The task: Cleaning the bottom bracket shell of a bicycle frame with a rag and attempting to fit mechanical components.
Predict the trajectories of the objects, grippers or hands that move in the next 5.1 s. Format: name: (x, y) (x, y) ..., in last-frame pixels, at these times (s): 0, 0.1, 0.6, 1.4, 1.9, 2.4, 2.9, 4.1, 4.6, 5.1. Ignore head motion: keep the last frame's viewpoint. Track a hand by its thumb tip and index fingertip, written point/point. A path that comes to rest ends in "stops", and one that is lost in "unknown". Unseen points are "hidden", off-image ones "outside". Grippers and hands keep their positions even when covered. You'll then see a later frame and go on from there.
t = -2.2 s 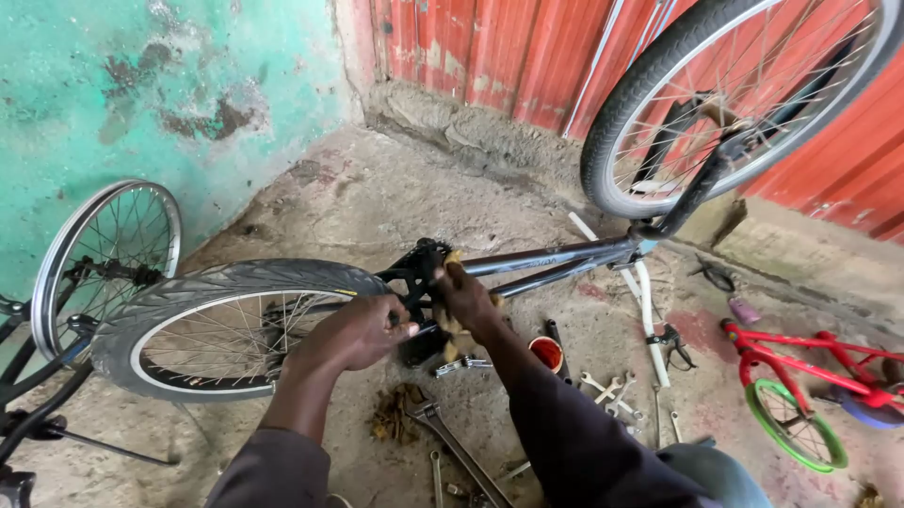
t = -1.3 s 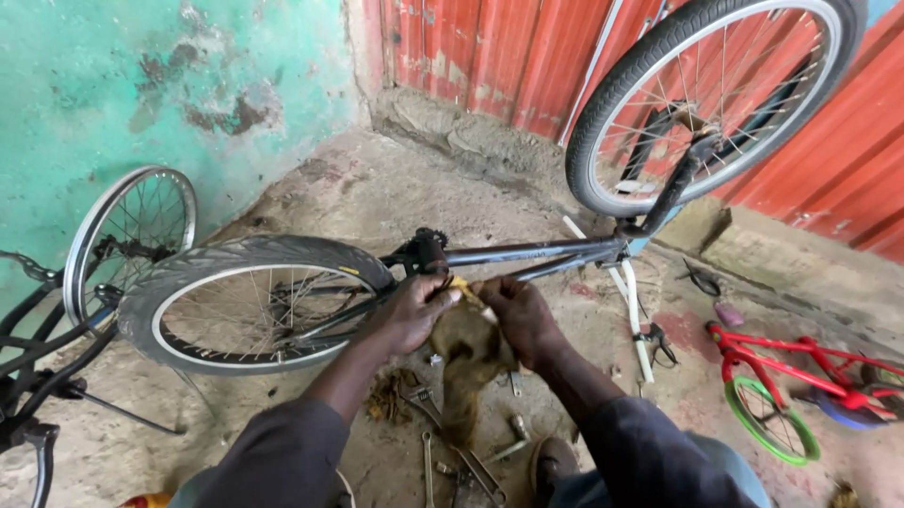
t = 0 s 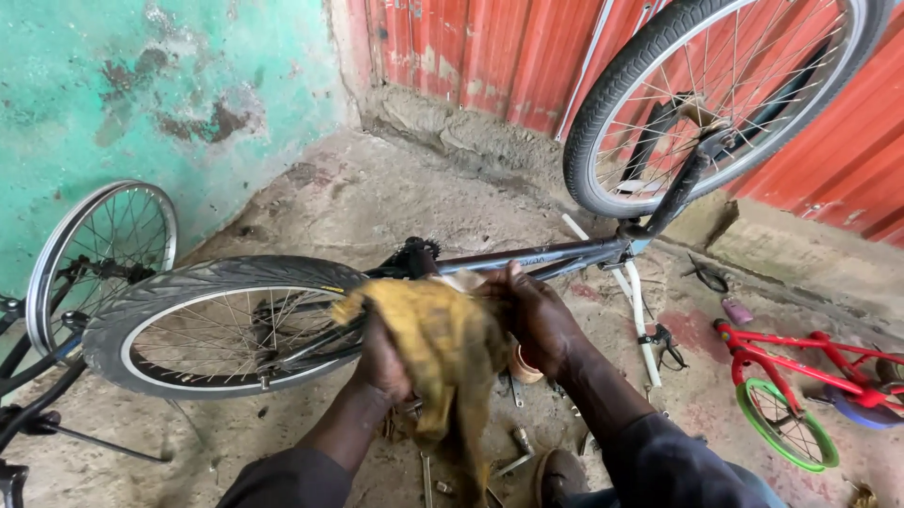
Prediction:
dirty yellow rag: (438, 360) (419, 339) (430, 320) (441, 306) (432, 345) (438, 373) (432, 352) (441, 303) (416, 324) (437, 306)
left hand: (431, 303)/(466, 275) (396, 280)/(440, 271) (402, 273)/(412, 272) (411, 275)/(450, 269) (418, 262)/(421, 280) (460, 328)/(453, 327) (428, 311)/(419, 304) (375, 287)/(372, 287) (377, 290)/(373, 289) (373, 302)/(367, 288)
right hand: (514, 263)/(483, 280) (548, 248)/(495, 261) (496, 269)/(459, 242) (571, 258)/(478, 243) (539, 257)/(467, 265) (472, 313)/(463, 312) (436, 381)/(418, 373) (429, 297)/(436, 296) (452, 298)/(435, 308) (427, 304)/(441, 304)

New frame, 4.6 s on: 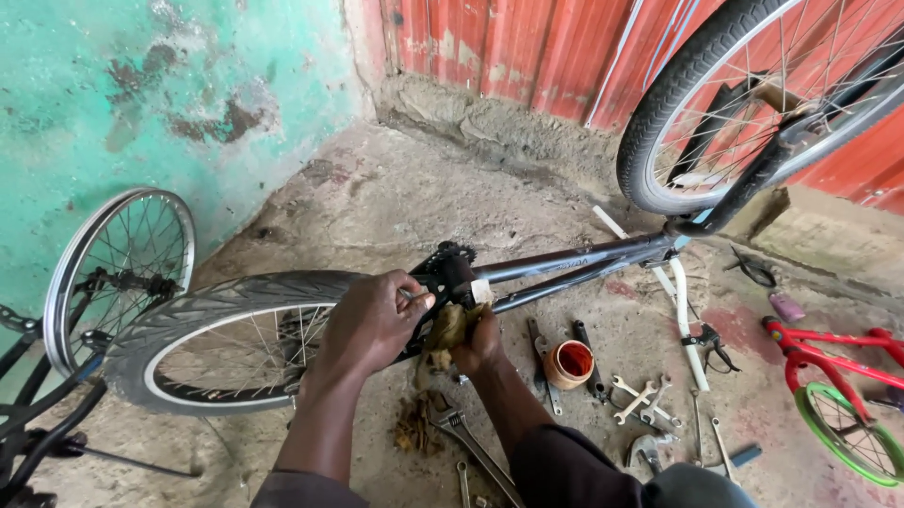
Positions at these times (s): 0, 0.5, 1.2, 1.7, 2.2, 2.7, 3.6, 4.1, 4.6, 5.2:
dirty yellow rag: (452, 329) (474, 309) (465, 352) (468, 315) (464, 319) (465, 316) (447, 356) (470, 364) (521, 383) (500, 375)
left hand: (421, 303)/(414, 300) (416, 316)/(407, 299) (401, 303)/(394, 296) (414, 305)/(405, 299) (419, 306)/(409, 298) (422, 306)/(414, 299) (446, 328)/(438, 317) (457, 290)/(460, 292) (476, 347)/(461, 325) (477, 342)/(482, 330)
right hand: (488, 300)/(472, 312) (464, 308)/(478, 307) (513, 310)/(494, 304) (465, 308)/(478, 305) (461, 310)/(467, 308) (459, 309)/(462, 308) (454, 341)/(465, 349) (507, 277)/(489, 320) (529, 303)/(520, 315) (533, 348)/(535, 343)

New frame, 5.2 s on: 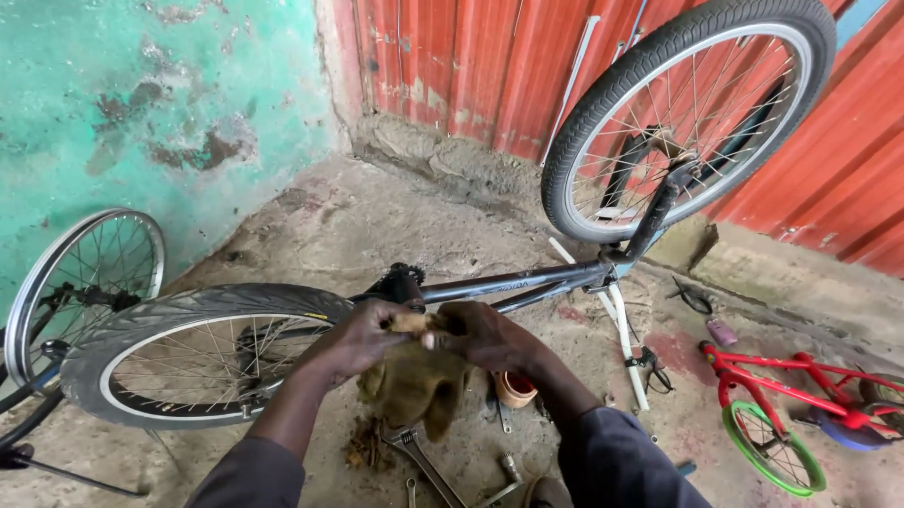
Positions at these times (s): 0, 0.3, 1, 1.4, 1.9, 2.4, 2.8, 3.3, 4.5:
dirty yellow rag: (417, 374) (404, 340) (426, 344) (436, 349) (427, 364) (462, 292) (459, 310) (447, 326) (455, 379)
left hand: (401, 347)/(408, 337) (379, 254)/(379, 273) (398, 313)/(396, 310) (414, 326)/(419, 311) (403, 329)/(393, 326) (361, 341)/(347, 332) (375, 362)/(361, 351) (378, 365)/(370, 355) (394, 414)/(387, 390)
right hand: (439, 347)/(446, 344) (443, 330)/(448, 340) (454, 285)/(444, 292) (467, 276)/(454, 302) (414, 381)/(402, 363) (425, 359)/(412, 348) (429, 353)/(416, 347) (430, 354)/(418, 352) (444, 358)/(449, 361)

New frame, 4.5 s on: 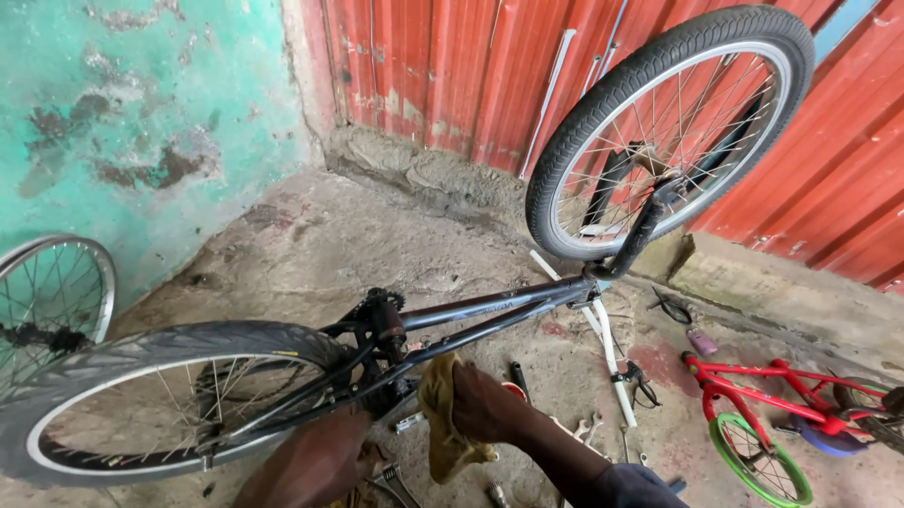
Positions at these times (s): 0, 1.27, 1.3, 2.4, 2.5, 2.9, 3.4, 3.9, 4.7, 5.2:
dirty yellow rag: (445, 419) (426, 390) (423, 394) (407, 407) (415, 391) (394, 352) (382, 374) (416, 403) outside outside
left hand: (381, 463)/(372, 434) (388, 458)/(390, 428) (384, 459)/(384, 431) (404, 425)/(398, 412) (404, 422)/(397, 413) (372, 367)/(359, 380) (358, 366)/(342, 360) (354, 364)/(335, 357) (362, 401)/(338, 397) (363, 400)/(341, 395)
right hand: (433, 397)/(437, 399) (410, 399)/(414, 397) (407, 402)/(413, 406) (408, 404)/(419, 391) (410, 412)/(420, 401) (383, 365)/(402, 319) (398, 338)/(383, 314) (425, 407)/(428, 413) (484, 491)/(490, 481) outside

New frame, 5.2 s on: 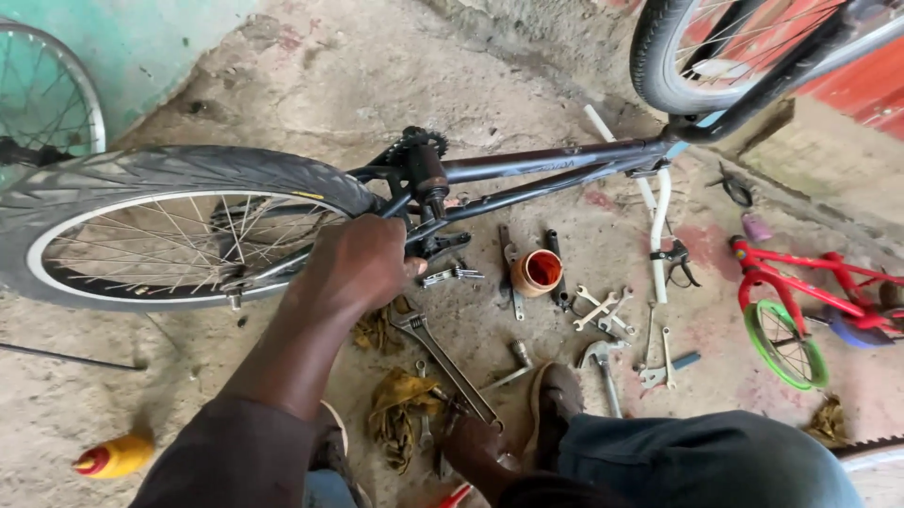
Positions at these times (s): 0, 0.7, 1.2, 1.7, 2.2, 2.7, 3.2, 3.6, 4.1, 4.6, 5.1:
dirty yellow rag: (401, 412) (401, 412) (401, 412) (401, 412) (401, 412) (401, 428) (410, 390) (471, 297) (506, 299) (478, 263) (476, 322)
black crank arm: (557, 265) (557, 265) (556, 268) (478, 325) (346, 365) (255, 393) (349, 335) (404, 248) (444, 260) (411, 248) (387, 250)
left hand: (409, 264)/(382, 256) (460, 280)/(442, 267) (456, 320)/(442, 305) (413, 311)/(412, 289) (378, 278)/(363, 286) (299, 377)/(288, 372) (346, 362)/(346, 348) (449, 220)/(430, 232) (492, 235)/(461, 237) (451, 210)/(434, 216) (442, 225)/(421, 225)
right hand: (446, 422)/(464, 437) (542, 315)/(545, 321) (555, 305)/(564, 308) (494, 321)/(498, 328) (418, 382)/(419, 372) (410, 396)/(418, 388) (425, 363)/(428, 360) (468, 239)/(479, 258) (533, 201)/(514, 252) (505, 183)/(535, 237) (468, 302)/(443, 290)

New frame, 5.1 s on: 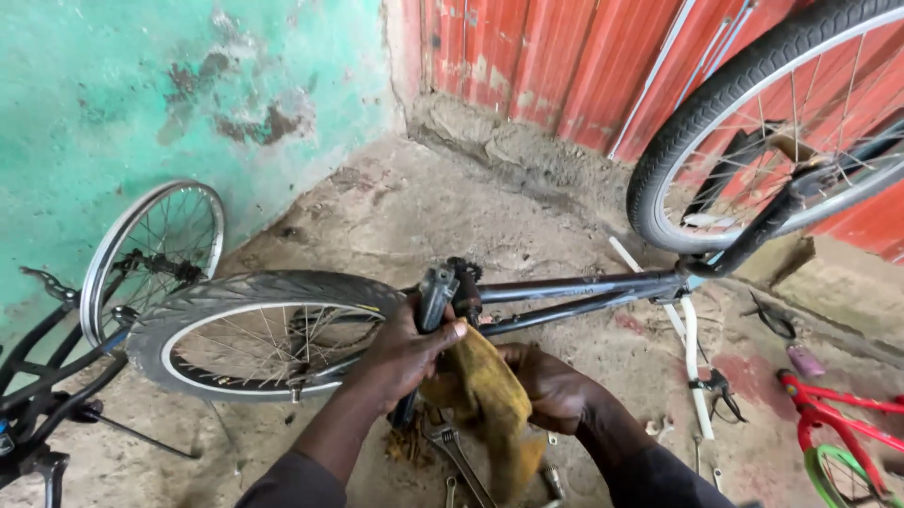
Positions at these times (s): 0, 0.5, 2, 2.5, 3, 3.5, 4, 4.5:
dirty yellow rag: (487, 402) (496, 336) (505, 344) (516, 318) (518, 337) (482, 365) (488, 340) (506, 325)
black crank arm: (422, 336) (450, 340) (490, 350) (489, 348) (434, 368) (423, 362) (434, 354) (452, 325)
left hand: (465, 323)/(449, 322) (478, 325)/(479, 308) (494, 370)/(482, 333) (488, 384)/(478, 333) (480, 341)/(476, 336) (460, 306)/(454, 326) (494, 349)/(479, 306) (475, 332)/(472, 330)
right hand: (484, 386)/(464, 376) (517, 307)/(490, 296) (512, 302)/(520, 301) (509, 303)/(494, 306) (517, 295)/(506, 293) (489, 316)/(480, 305) (495, 314)/(476, 312) (532, 312)/(502, 317)

